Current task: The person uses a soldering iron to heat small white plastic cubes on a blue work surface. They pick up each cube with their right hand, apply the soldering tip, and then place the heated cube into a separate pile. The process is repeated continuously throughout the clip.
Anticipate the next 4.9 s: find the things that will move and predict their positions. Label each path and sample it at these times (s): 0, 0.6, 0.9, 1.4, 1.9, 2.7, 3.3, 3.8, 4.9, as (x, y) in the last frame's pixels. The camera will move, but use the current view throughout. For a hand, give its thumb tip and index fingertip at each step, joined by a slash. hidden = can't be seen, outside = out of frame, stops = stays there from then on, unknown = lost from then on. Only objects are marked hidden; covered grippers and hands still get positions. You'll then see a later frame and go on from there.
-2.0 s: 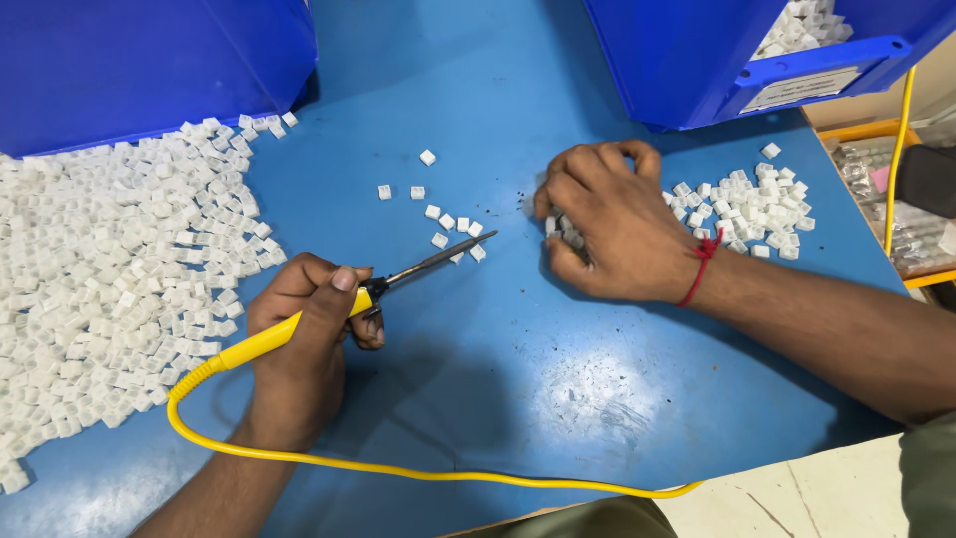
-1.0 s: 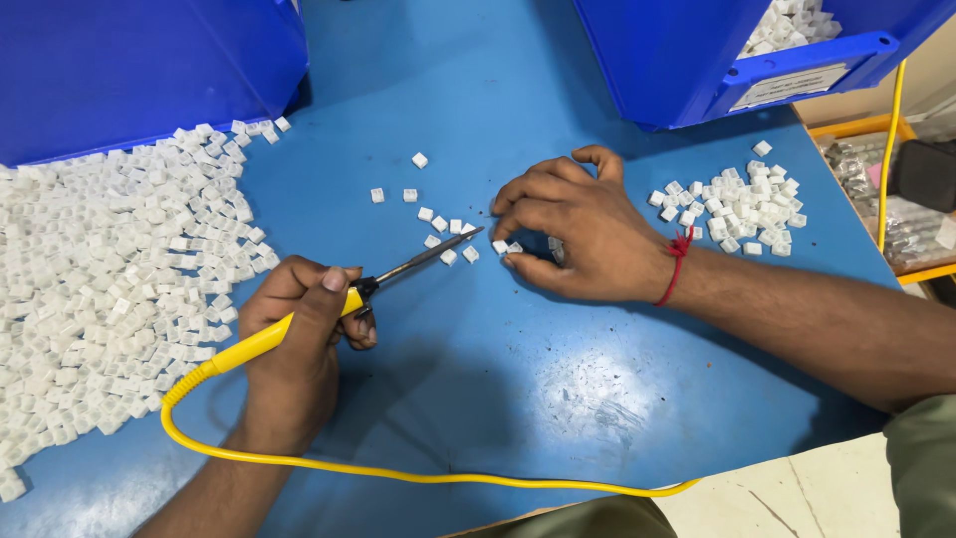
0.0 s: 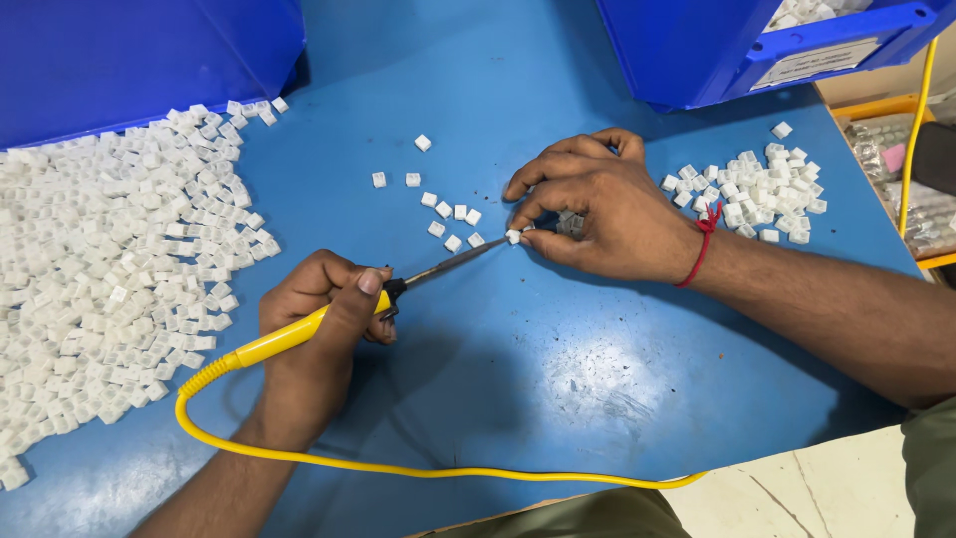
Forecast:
yellow soldering iron: (356, 309) (336, 296) (336, 294) (348, 306) (353, 308) (342, 299) (357, 308) stops
small white plastic cube: (514, 236) (507, 237) (506, 235) (508, 237) (507, 238) (473, 221) stops
small white plastic cube: (528, 233) (528, 233) (528, 233) hidden hidden (513, 243) stops
left hand: (372, 278)/(378, 292) (341, 262)/(357, 277) (340, 260)/(356, 274) (357, 272)/(370, 290) (368, 272)/(377, 291) (347, 265)/(363, 279) (369, 275)/(380, 288) (357, 268)/(372, 285) (369, 277)/(376, 293)
right hand: (530, 246)/(526, 241) (519, 251)/(516, 230) (513, 257)/(518, 239) (521, 248)/(524, 249) (520, 248)/(523, 249) (524, 255)/(521, 244) (525, 251)/(521, 247) (521, 255)/(522, 243) (526, 248)/(525, 244)

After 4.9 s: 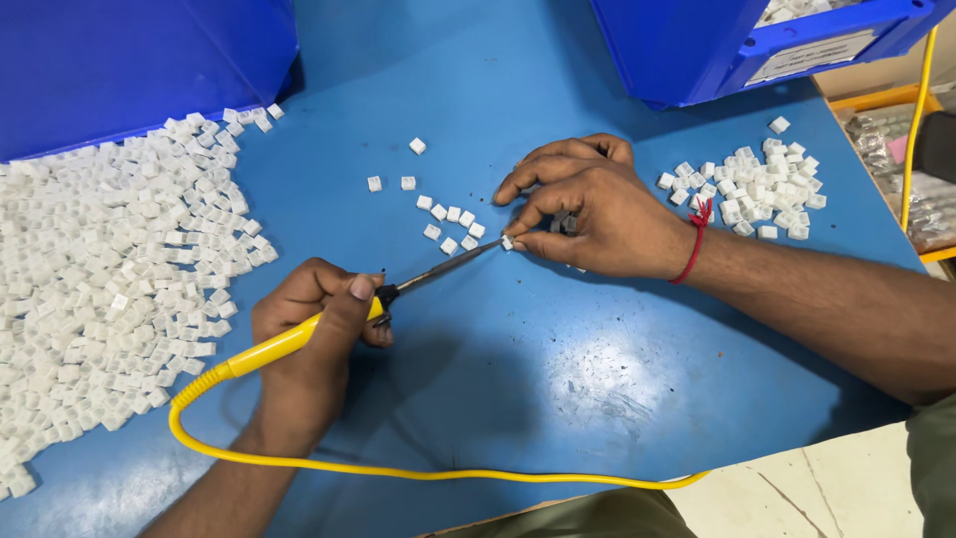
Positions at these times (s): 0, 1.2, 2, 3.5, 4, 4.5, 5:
yellow soldering iron: (350, 314) (331, 297) (336, 303) (333, 297) (346, 311) (351, 316) (331, 306)
small white plastic cube: (508, 242) (480, 240) (480, 240) (480, 240) (480, 240) (480, 240) hidden
left hand: (362, 284)/(370, 300) (332, 267)/(354, 279) (338, 269)/(357, 283) (334, 264)/(355, 280) (357, 276)/(370, 294) (367, 283)/(375, 299) (329, 272)/(347, 285)
right hand: (519, 253)/(519, 249) (529, 243)/(513, 230) (521, 265)/(511, 246) (513, 262)/(516, 248) (518, 256)/(514, 250) (520, 254)/(516, 250) (531, 269)/(513, 224)

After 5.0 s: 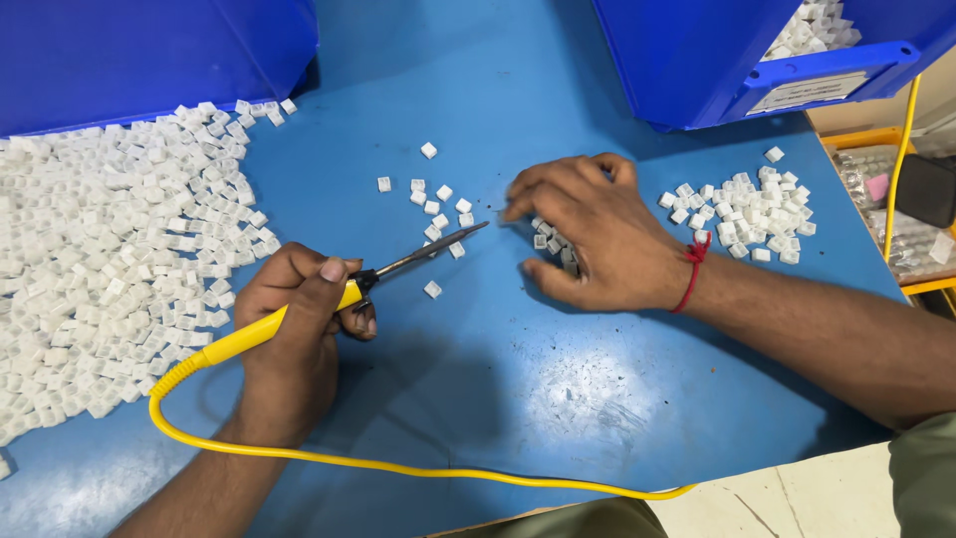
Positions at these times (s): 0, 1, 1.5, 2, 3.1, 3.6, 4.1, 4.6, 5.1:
yellow soldering iron: (332, 302) (350, 315) (329, 299) (328, 297) (332, 302) (330, 298) (334, 306) (345, 312) (323, 303)
small white plastic cube: (539, 241) (507, 250) (505, 253) (506, 251) (498, 238) (474, 208) stops
left hand: (331, 267)/(348, 281) (366, 281)/(371, 300) (335, 265)/(350, 280) (332, 264)/(350, 280) (340, 267)/(350, 285) (334, 263)/(347, 282) (343, 271)/(348, 296) (358, 275)/(364, 301) (328, 267)/(342, 284)
right hand: (533, 273)/(518, 227) (520, 261)/(515, 255) (517, 270)/(518, 248) (515, 267)/(510, 254) (519, 274)/(517, 242) (526, 256)/(511, 241) (512, 265)/(509, 252) (516, 261)/(514, 253) (511, 270)/(514, 245)

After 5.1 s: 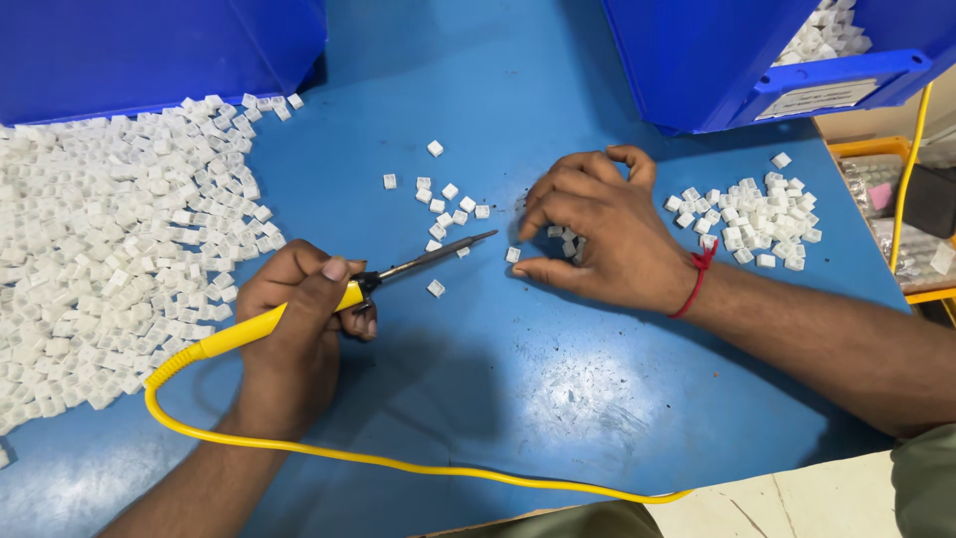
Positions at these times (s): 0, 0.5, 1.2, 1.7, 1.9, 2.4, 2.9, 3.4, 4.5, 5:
yellow soldering iron: (332, 302) (329, 297) (356, 316) (334, 301) (330, 297) (329, 294) (332, 294) (345, 308) (334, 300) (341, 307)
left hand: (337, 266)/(350, 283) (327, 260)/(344, 276) (367, 281)/(371, 302) (335, 262)/(348, 281) (330, 261)/(345, 278) (329, 260)/(346, 276) (333, 260)/(349, 276) (354, 274)/(362, 293) (336, 267)/(351, 283) (349, 273)/(359, 290)
right hand: (520, 273)/(524, 247) (520, 272)/(516, 256) (526, 267)/(526, 259) (525, 281)/(524, 253) (548, 258)/(533, 215) (533, 254)/(523, 223) (528, 259)/(515, 240) (525, 263)/(523, 260) stops

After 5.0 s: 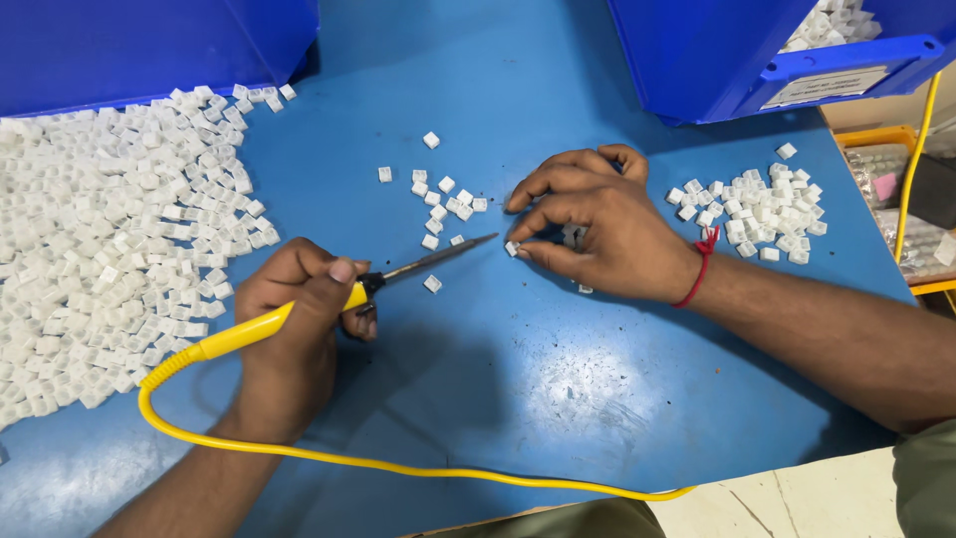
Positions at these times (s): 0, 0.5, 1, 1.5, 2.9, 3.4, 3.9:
yellow soldering iron: (336, 302) (353, 311) (335, 302) (321, 293) (351, 301) (329, 291) (328, 289)
left hand: (344, 268)/(354, 284) (366, 276)/(371, 293) (338, 266)/(350, 282) (317, 256)/(334, 270) (364, 267)/(369, 287) (337, 257)/(350, 272) (333, 256)/(349, 269)
right hand: (522, 260)/(521, 254) (525, 258)/(525, 254) (521, 274)/(530, 251) (560, 229)/(557, 198) (519, 246)/(519, 239) (517, 247)/(522, 229) (514, 254)/(508, 241)

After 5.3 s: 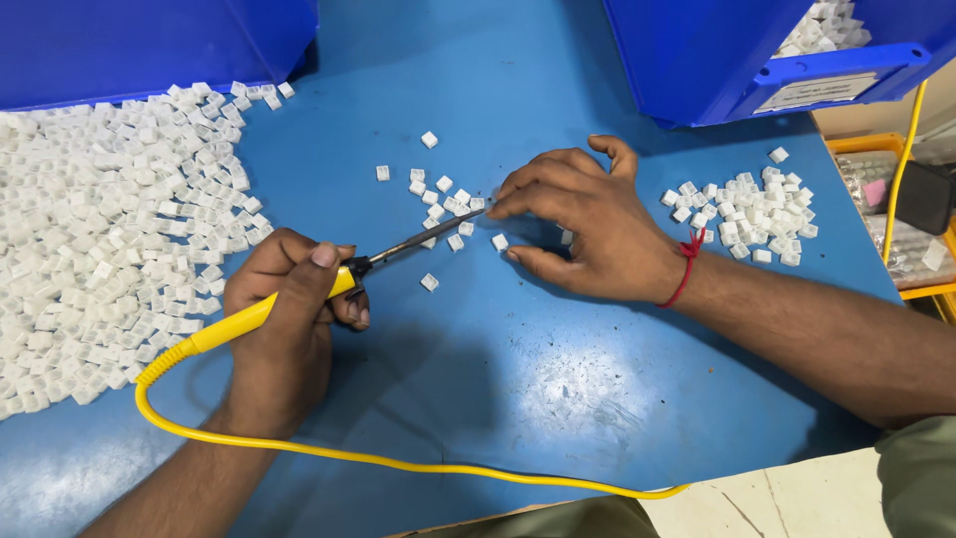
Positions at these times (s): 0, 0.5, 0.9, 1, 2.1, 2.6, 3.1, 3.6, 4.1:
yellow soldering iron: (323, 290) (322, 288) (322, 289) (321, 289) (323, 296) (308, 293) (209, 244) (157, 239) (113, 236)
small white plastic cube: (499, 241) (504, 244) (507, 245) (506, 245) (510, 246) (467, 228) hidden hidden hidden
left hand: (323, 254)/(342, 268) (319, 254)/(339, 266) (319, 253)/(339, 266) (318, 252)/(339, 265) (325, 261)/(340, 279) (303, 254)/(320, 269) (195, 211)/(208, 227) (157, 200)/(159, 205) (115, 193)/(126, 201)
right hand: (514, 259)/(499, 229) (509, 256)/(509, 246) (514, 254)/(512, 245) (514, 255)/(512, 245) (520, 258)/(520, 251) (516, 275)/(497, 212) (469, 311)/(477, 165) (249, 246)/(220, 123) (317, 75)/(328, 44)

